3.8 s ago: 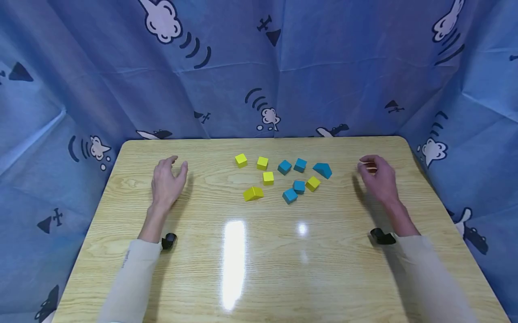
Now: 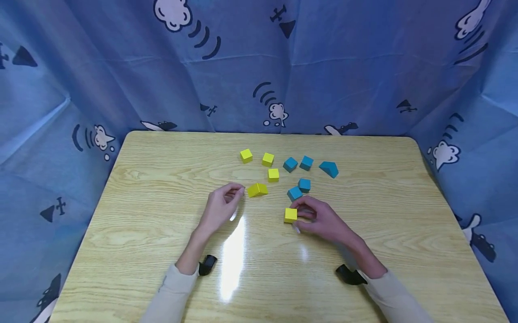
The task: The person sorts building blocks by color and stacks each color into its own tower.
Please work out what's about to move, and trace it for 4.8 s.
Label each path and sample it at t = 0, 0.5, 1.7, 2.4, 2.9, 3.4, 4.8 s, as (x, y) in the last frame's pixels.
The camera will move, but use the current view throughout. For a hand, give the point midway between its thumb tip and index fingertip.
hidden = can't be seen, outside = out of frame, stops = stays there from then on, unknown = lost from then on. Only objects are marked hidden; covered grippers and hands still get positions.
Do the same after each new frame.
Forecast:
yellow cube: (291, 215) (277, 219) (257, 218) (245, 216) (242, 216) (242, 216) hidden
left hand: (253, 190) (256, 194) (258, 202) (251, 208) (252, 216) (251, 216) unknown
right hand: (301, 216) (287, 219) (263, 218) (255, 216) (253, 217) (255, 216) (282, 175)

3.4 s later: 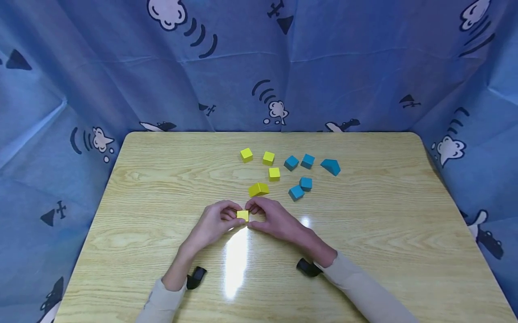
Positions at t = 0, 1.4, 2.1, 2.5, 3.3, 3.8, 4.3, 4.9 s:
yellow cube: (274, 174) (274, 174) (274, 175) (274, 179) (272, 192) (269, 204) (262, 213) (254, 218)
right hand: (256, 216) (282, 174) (283, 176) (284, 180) (282, 193) (279, 205) (271, 214) (264, 218)

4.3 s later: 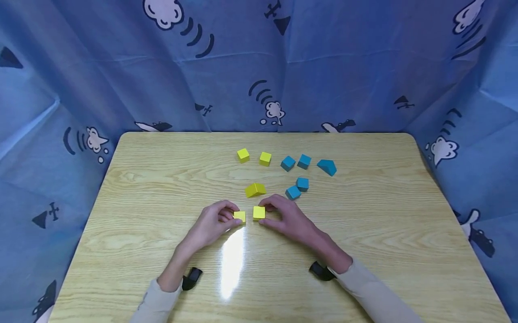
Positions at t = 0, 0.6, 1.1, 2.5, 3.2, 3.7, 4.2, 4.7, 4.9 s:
right hand: (268, 214) (261, 219) (261, 218) (260, 217) (267, 195) (270, 179) (272, 165) (272, 159) (273, 158)

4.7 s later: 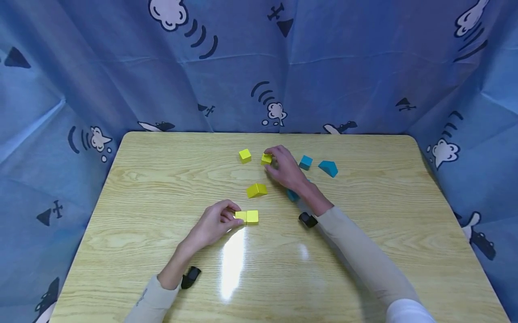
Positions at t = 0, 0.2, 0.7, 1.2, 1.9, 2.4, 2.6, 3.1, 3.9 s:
yellow cube: (266, 159) (267, 159) (265, 161) (262, 167) (259, 175) (254, 187) (250, 195) (245, 206) (242, 211)
right hand: (274, 159) (275, 159) (273, 159) (270, 166) (266, 174) (262, 188) (259, 195) (254, 206) (250, 213)

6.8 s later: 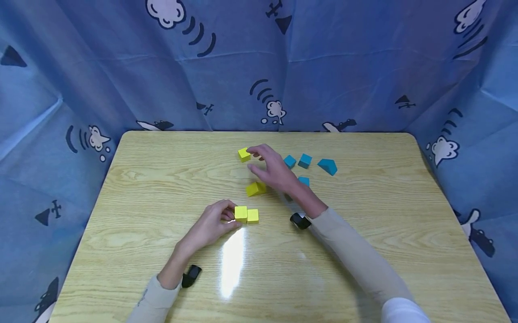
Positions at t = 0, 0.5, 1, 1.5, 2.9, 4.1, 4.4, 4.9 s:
yellow cube: (244, 154) (244, 154) (244, 154) (244, 158) (249, 168) (256, 194) (258, 200) (254, 209)
right hand: (257, 159) (255, 153) (253, 151) (253, 157) (259, 168) (265, 195) (266, 202) (264, 211)

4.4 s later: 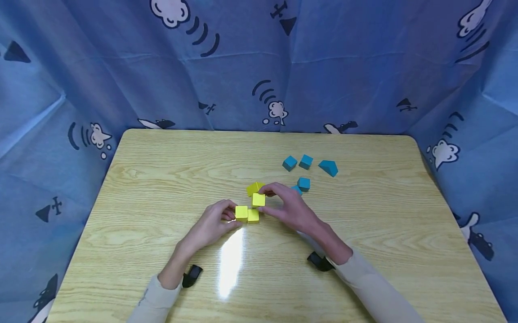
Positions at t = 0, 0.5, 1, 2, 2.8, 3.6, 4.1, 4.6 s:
yellow cube: (259, 200) (255, 209) stops
right hand: (267, 202) (265, 212) (263, 214) (263, 214) (263, 209) (270, 185) (265, 186) (264, 189)

